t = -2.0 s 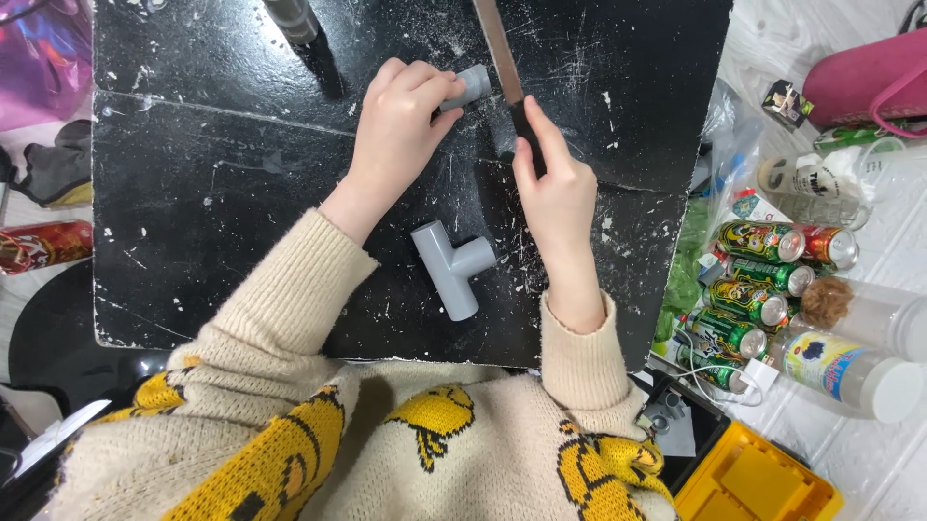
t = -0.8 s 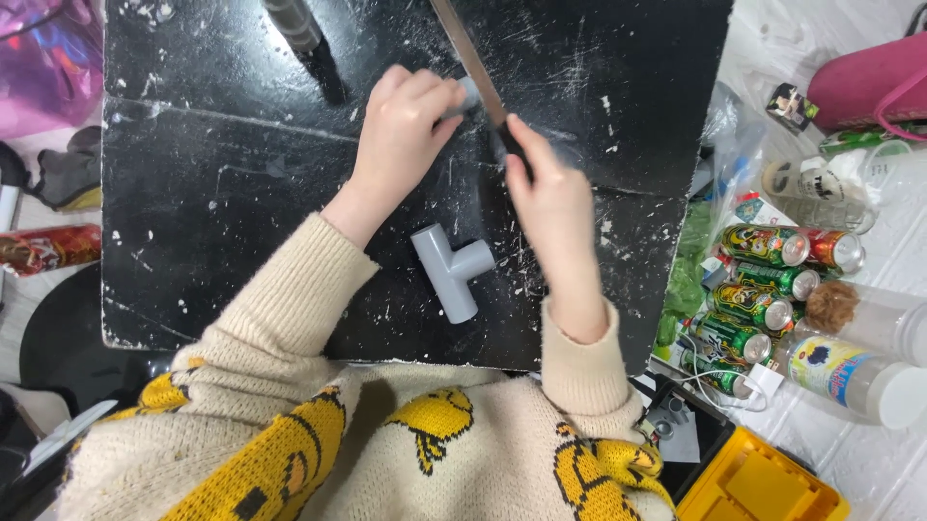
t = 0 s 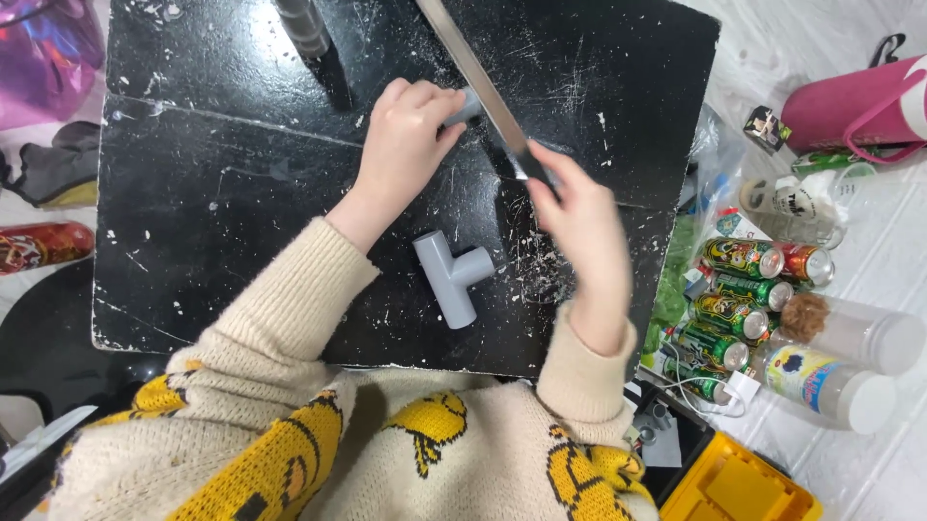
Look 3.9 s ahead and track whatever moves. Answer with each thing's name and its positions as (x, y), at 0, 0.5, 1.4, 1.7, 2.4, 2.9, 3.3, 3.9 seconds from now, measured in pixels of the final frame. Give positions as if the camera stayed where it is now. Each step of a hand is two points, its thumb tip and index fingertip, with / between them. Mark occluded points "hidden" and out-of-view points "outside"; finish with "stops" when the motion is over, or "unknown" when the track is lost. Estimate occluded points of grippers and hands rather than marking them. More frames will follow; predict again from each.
flat metal file with black handle: (488, 95) (499, 110) (513, 120) (496, 102) (499, 111) (507, 123) (490, 103) (491, 114)
right hand: (533, 187)/(527, 145) (545, 196)/(540, 154) (559, 194)/(552, 157) (528, 174)/(523, 133) (532, 182)/(528, 140) (553, 198)/(546, 158) (515, 172)/(513, 130) (524, 180)/(520, 138)

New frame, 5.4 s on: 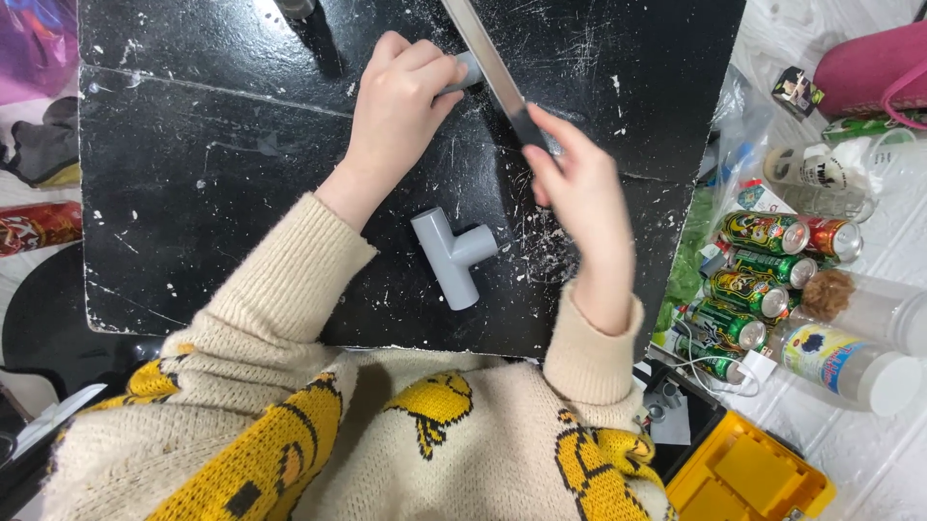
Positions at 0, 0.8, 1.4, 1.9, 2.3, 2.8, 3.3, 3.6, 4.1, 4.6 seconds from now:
short gray PVC pipe: (453, 75) (462, 79) (467, 84) (467, 70) (465, 81) (446, 63) (450, 71) (466, 91) stops
flat metal file with black handle: (497, 75) (494, 59) (496, 57) (521, 62) (497, 66) (488, 74) (491, 76) stops
left hand: (460, 93)/(453, 81) (463, 92)/(461, 85) (468, 94)/(467, 85) (461, 92)/(464, 62) (472, 102)/(473, 69) (455, 76)/(454, 48) (458, 84)/(459, 55) (471, 103)/(476, 78) stops
right hand: (530, 155)/(531, 107) (514, 142)/(516, 92) (520, 139)/(527, 89) (543, 137)/(533, 114) (521, 136)/(517, 120) (523, 144)/(515, 129) stops

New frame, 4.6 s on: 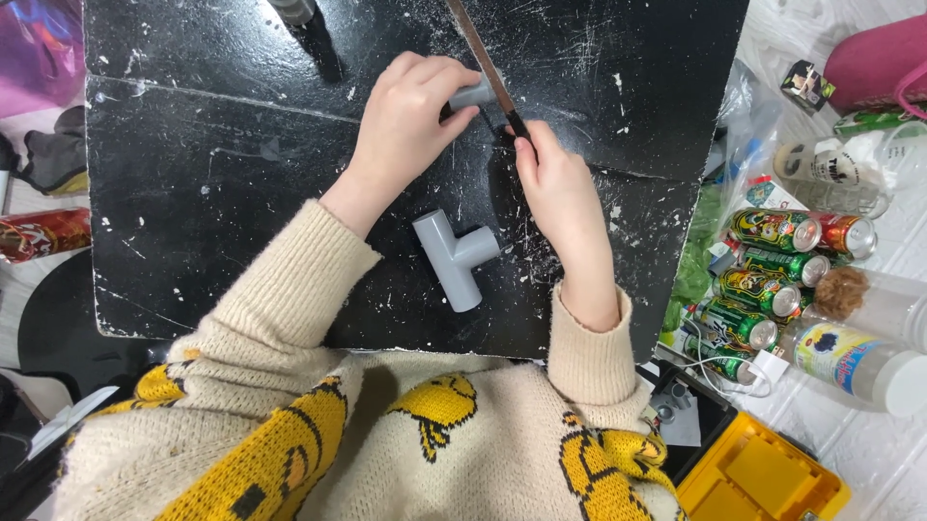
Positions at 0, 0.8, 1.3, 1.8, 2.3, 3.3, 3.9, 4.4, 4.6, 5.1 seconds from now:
short gray PVC pipe: (466, 93) (462, 79) (455, 75) (463, 83) (452, 70) (452, 71) (461, 77) (437, 59) (446, 67) (464, 75)
flat metal file with black handle: (494, 78) (494, 79) (494, 80) (492, 60) (483, 67) (483, 64) (486, 60) (508, 87) (500, 78) (558, 57)
left hand: (471, 107)/(472, 82) (465, 94)/(465, 66) (457, 90)/(459, 60) (471, 104)/(476, 62) (458, 83)/(460, 58) (454, 82)/(459, 57) (464, 91)/(469, 66) (446, 69)/(446, 44) (458, 82)/(460, 60) (463, 96)/(466, 68)
right hand: (521, 143)/(513, 133) (523, 143)/(510, 137) (525, 145)/(508, 146) (514, 137)/(514, 95) (515, 144)/(509, 93) (511, 143)/(507, 90) (515, 132)/(511, 86) (554, 157)/(543, 110) (540, 147)/(530, 99) (551, 116)/(565, 73)

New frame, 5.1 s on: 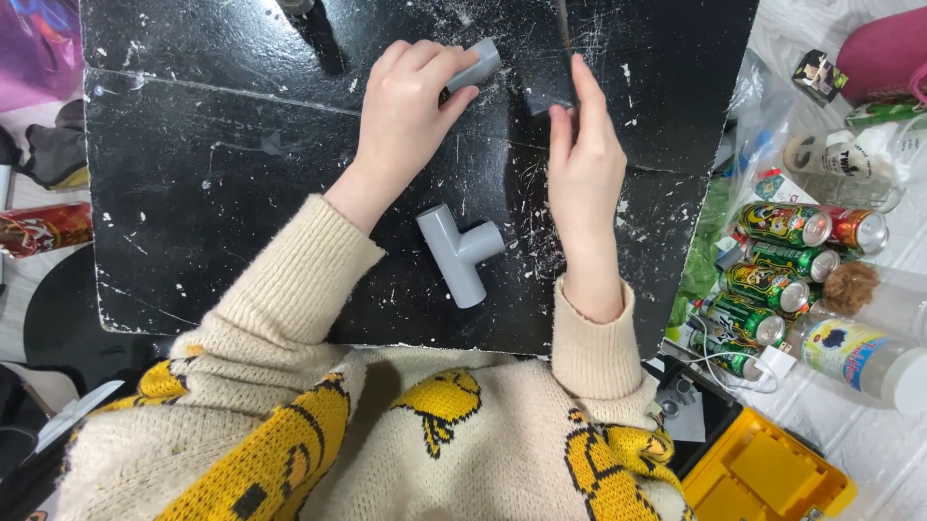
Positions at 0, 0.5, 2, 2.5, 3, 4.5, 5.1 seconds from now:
short gray PVC pipe: (469, 67) (466, 61) (453, 44) (469, 54) (500, 81) (491, 70) (471, 65)
flat metal file with black handle: (566, 48) (504, 65) (514, 76) (524, 67) (524, 64) (507, 73) (513, 61)
left hand: (468, 89)/(471, 60) (467, 84)/(452, 59) (449, 62)/(446, 46) (471, 70)/(464, 60) (502, 101)/(493, 94) (493, 84)/(482, 71) (468, 85)/(467, 54)
right hand: (558, 109)/(574, 64) (531, 128)/(525, 94) (557, 149)/(549, 121) (564, 141)/(554, 111) (561, 137)/(552, 105) (546, 141)/(536, 106) (545, 134)/(538, 99)

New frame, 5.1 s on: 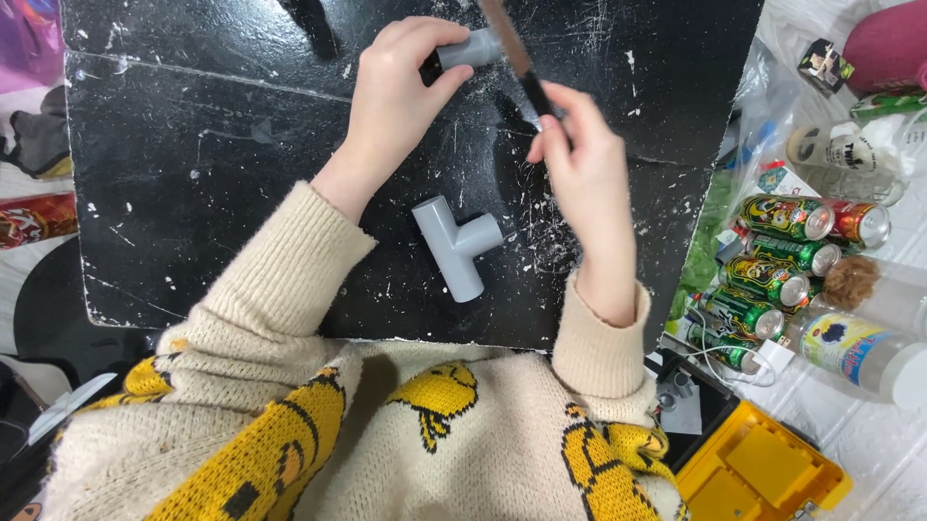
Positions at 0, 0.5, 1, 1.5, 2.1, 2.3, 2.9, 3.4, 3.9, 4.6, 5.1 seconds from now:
short gray PVC pipe: (469, 51) (465, 55) (475, 67) (474, 54) (461, 49) (460, 54) (468, 67) (451, 38) (476, 75) (474, 67) (465, 51)
flat metal file with black handle: (513, 46) (505, 58) (507, 56) (543, 40) (500, 51) (498, 55) (497, 54) (514, 77) (499, 49) (504, 64) (500, 71)
left hand: (466, 72)/(465, 39) (469, 77)/(470, 44) (477, 86)/(480, 64) (470, 78)/(467, 54) (468, 64)/(467, 35) (467, 66)/(468, 39) (469, 84)/(472, 62) (459, 53)/(454, 22) (481, 97)/(482, 77) (479, 90)/(482, 60) (464, 71)/(466, 36)
right hand: (546, 124)/(539, 87) (529, 132)/(520, 148) (529, 127)/(524, 152) (562, 112)/(550, 138) (526, 122)/(525, 138) (526, 125)/(526, 140) (521, 122)/(524, 134) (554, 153)/(540, 175) (516, 119)/(527, 130) (527, 146)/(541, 163) (530, 171)/(544, 190)

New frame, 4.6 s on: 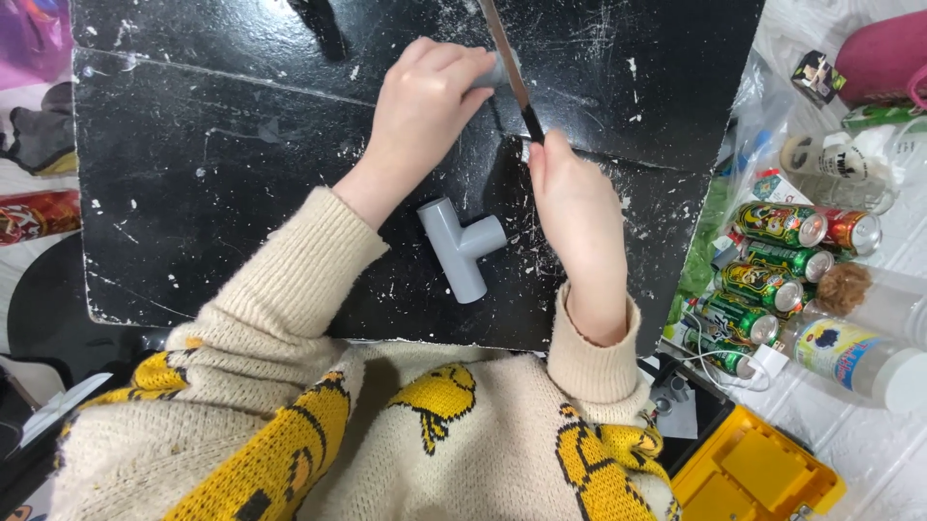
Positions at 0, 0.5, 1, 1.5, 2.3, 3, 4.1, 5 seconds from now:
short gray PVC pipe: (482, 72) (474, 56) (463, 52) (463, 47) (465, 44) (465, 44) (464, 42) (468, 62)
flat metal file with black handle: (513, 69) (508, 76) (505, 65) (517, 103) (506, 82) (493, 33) (504, 64) (489, 33)
left hand: (486, 95)/(491, 65) (472, 76)/(476, 42) (476, 76)/(476, 42) (472, 64)/(469, 34) (469, 63)/(465, 28) (472, 64)/(467, 30) (470, 60)/(466, 26) (475, 76)/(473, 38)
right hand: (533, 150)/(547, 167) (536, 175)/(549, 194) (532, 179)/(541, 193) (536, 225)/(545, 233) (521, 172)/(537, 166) (505, 112)/(522, 116) (519, 149)/(530, 155) (512, 103)/(526, 125)

